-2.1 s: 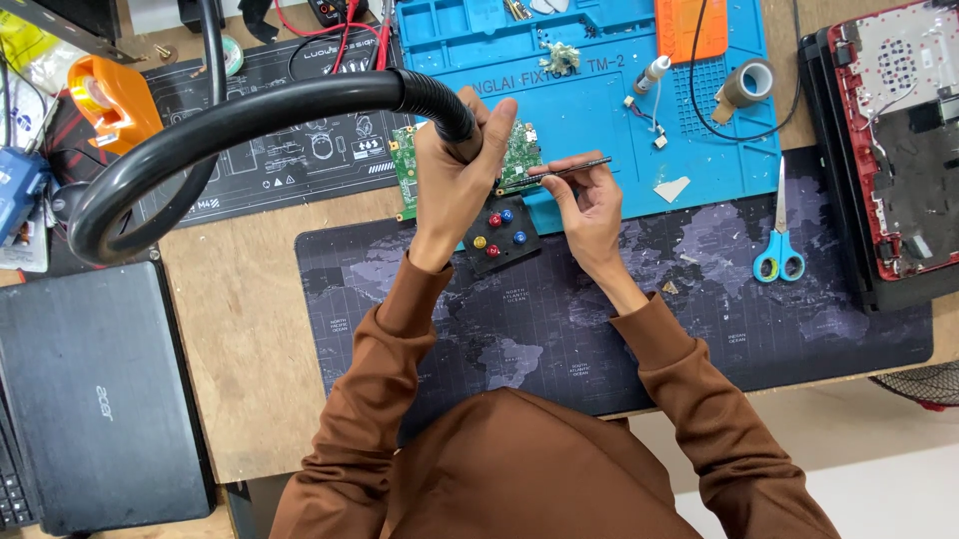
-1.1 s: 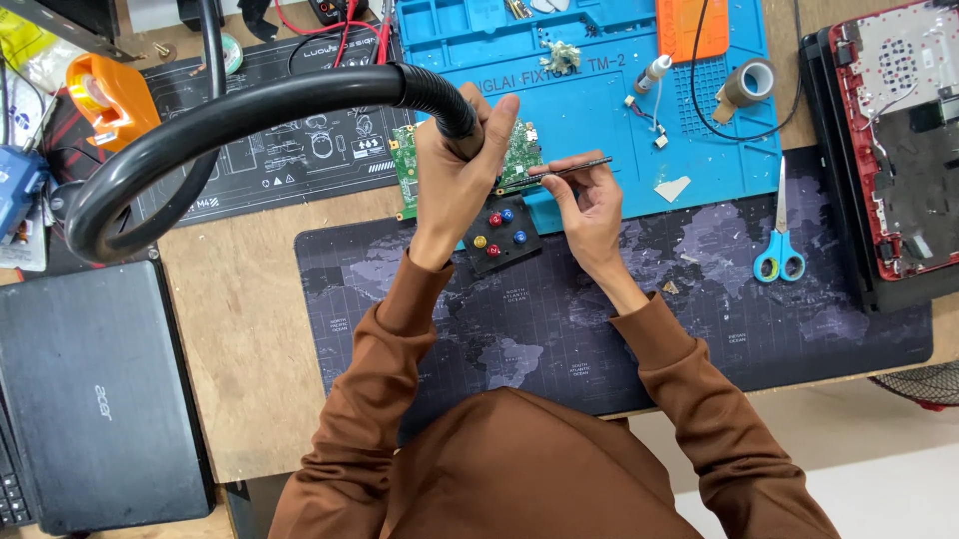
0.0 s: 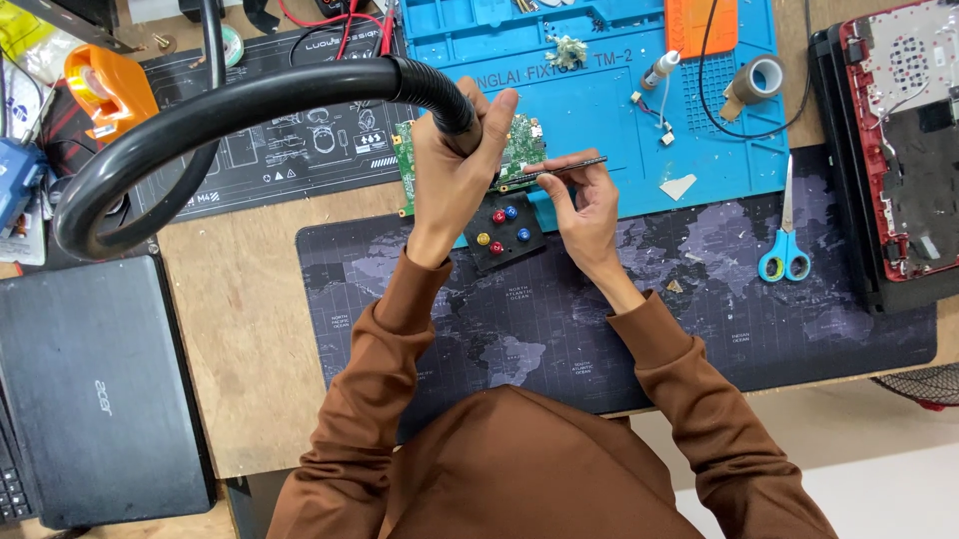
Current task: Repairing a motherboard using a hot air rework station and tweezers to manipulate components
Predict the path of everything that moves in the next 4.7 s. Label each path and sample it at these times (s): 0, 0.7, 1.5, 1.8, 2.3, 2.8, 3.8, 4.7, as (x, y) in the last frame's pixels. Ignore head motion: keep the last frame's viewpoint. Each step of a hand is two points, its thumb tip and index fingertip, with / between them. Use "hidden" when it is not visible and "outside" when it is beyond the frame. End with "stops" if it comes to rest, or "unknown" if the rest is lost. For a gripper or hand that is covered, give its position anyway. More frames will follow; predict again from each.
black hot air gun with hose: (458, 120) (458, 119) (459, 120) (458, 120) (399, 155) (325, 178) (227, 221) (61, 278)
metal tweezers: (554, 171) (555, 170) (555, 169) (556, 169) (601, 153) (574, 184) stops
left hand: (510, 102)/(481, 146) (512, 102)/(479, 147) (511, 101)/(481, 147) (510, 100)/(480, 146) (432, 112)/(439, 133) (318, 176)/(340, 157) (254, 300)/(189, 256) (140, 335)/(93, 308)
right hand: (541, 173)/(547, 168) (542, 174)/(548, 168) (541, 175)/(548, 167) (542, 173)/(548, 166) (584, 157)/(579, 155) (534, 215)/(546, 188) (267, 250)/(266, 244) (238, 368)/(235, 338)

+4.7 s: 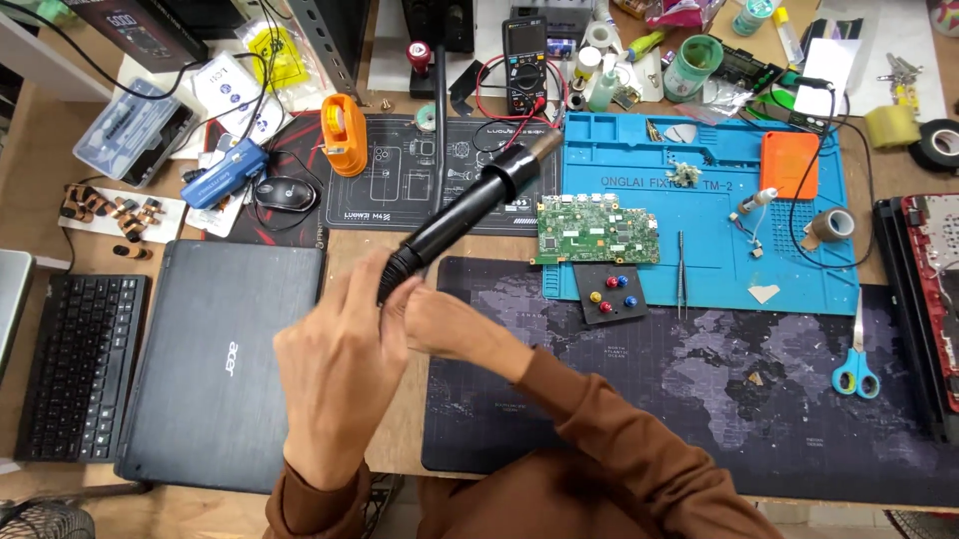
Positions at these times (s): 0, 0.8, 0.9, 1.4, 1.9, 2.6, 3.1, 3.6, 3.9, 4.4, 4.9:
black hot air gun with hose: (465, 213) (357, 105) (356, 92) outside outside (381, 27) (381, 27) (381, 27) (381, 27) (381, 27) (371, 15)
left hand: (410, 282)/(386, 255) (343, 177)/(329, 182) (347, 170)/(334, 175) (363, 51)/(362, 68) (376, 37)/(373, 55) (434, 190)/(412, 155) (549, 226)/(547, 205) (544, 228)/(545, 209) (536, 223)/(543, 207) (406, 63)/(387, 49) (384, 37)/(359, 36)
right hand: (381, 355)/(381, 331) (438, 341)/(445, 318) (441, 337)/(447, 320) (425, 284)/(426, 256) (475, 268)/(414, 246) (469, 286)/(456, 257) (684, 171)/(693, 160) (670, 179)/(672, 171) (674, 178)/(673, 169) (675, 245)/(696, 237) (679, 260)/(688, 260)

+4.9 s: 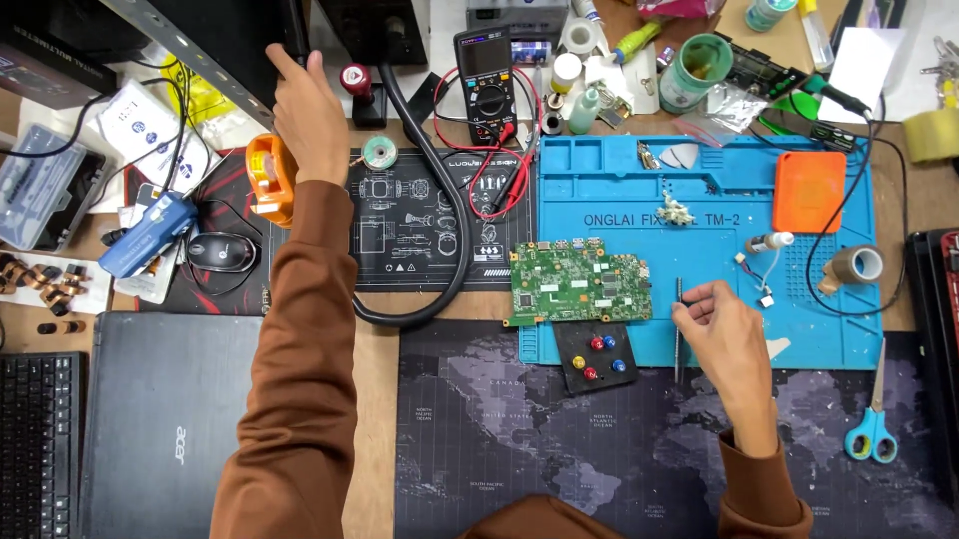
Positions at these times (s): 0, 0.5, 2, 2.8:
black hot air gun with hose: (294, 27) (285, 26) (581, 345) (594, 359)
left hand: (314, 52)/(285, 51) (297, 34)/(274, 31) (535, 336)/(575, 325) (559, 347)/(559, 334)
right hand: (676, 307)/(687, 304) (672, 297)/(683, 298) (588, 342)/(592, 317) (700, 335)/(707, 317)

